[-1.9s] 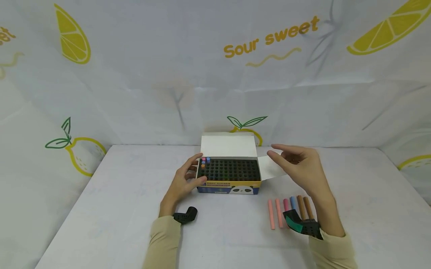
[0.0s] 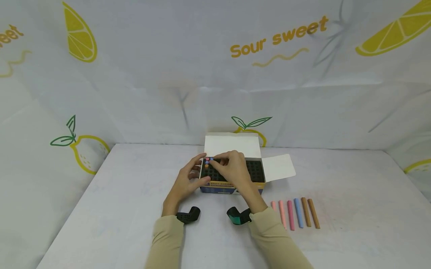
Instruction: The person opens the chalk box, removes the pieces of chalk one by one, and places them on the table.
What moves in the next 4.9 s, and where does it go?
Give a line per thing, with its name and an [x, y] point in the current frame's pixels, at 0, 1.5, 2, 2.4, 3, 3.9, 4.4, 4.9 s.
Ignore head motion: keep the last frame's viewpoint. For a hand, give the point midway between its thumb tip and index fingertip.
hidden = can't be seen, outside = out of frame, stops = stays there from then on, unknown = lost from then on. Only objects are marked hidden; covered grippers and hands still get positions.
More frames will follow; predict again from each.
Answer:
blue chalk stick: [211, 161] [212, 152] [215, 153] [217, 158] [231, 169] [253, 185] [274, 195] [310, 209]
right hand: [215, 162] [214, 150] [217, 148] [221, 152] [233, 165] [255, 183] [278, 194] [316, 202]

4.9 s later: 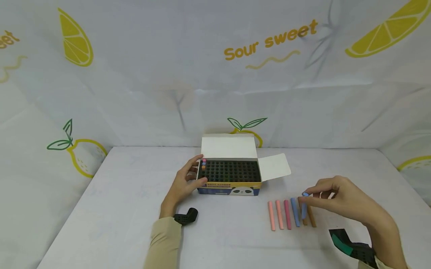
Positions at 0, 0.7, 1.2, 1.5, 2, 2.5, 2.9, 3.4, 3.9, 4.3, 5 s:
blue chalk stick: [304, 207] [322, 215] [320, 212] stops
right hand: [311, 201] [327, 206] [322, 201] [320, 201] [321, 200] [325, 192] [325, 186] [323, 170] [297, 160] [272, 157] [229, 160]

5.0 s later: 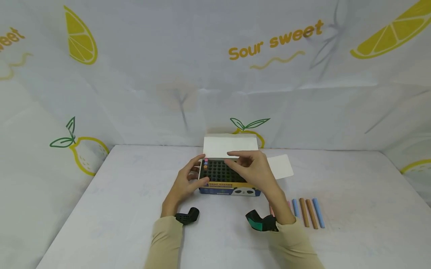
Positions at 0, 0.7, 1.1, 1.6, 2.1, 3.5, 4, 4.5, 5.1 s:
orange-brown chalk stick: [205, 167] [206, 167] [206, 166] [205, 161] [205, 159] [218, 176] [225, 184] [240, 186] [265, 188]
right hand: [231, 160] [209, 167] [209, 170] [209, 164] [207, 162] [220, 175] [228, 181] [243, 184] [268, 188]

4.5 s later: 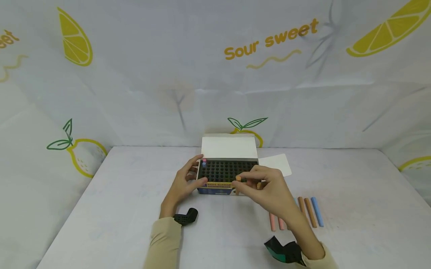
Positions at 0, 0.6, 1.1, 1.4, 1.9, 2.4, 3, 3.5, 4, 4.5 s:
orange-brown chalk stick: [238, 186] [263, 188] [290, 187] [308, 191] [328, 209] [329, 213] [326, 210] stops
right hand: [241, 184] [265, 187] [294, 186] [314, 189] [332, 201] [333, 203] [327, 198] [326, 199] [327, 190] [327, 179]

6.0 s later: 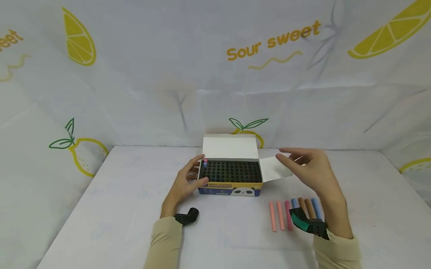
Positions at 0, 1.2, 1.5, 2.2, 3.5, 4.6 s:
blue chalk stick: [205, 164] [205, 164] [205, 164] [205, 158] [208, 158] [219, 175]
right hand: [284, 155] [208, 164] [208, 166] [208, 161] [210, 159] [221, 174]

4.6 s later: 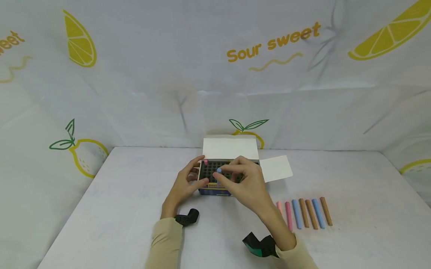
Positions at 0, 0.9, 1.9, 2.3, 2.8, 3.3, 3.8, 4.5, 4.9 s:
blue chalk stick: [219, 176] [246, 185] [280, 185] [301, 184] [325, 192] [338, 211] [339, 207] stops
right hand: [222, 175] [247, 183] [283, 180] [307, 180] [331, 186] [342, 202] [340, 200] [336, 199] [336, 198]

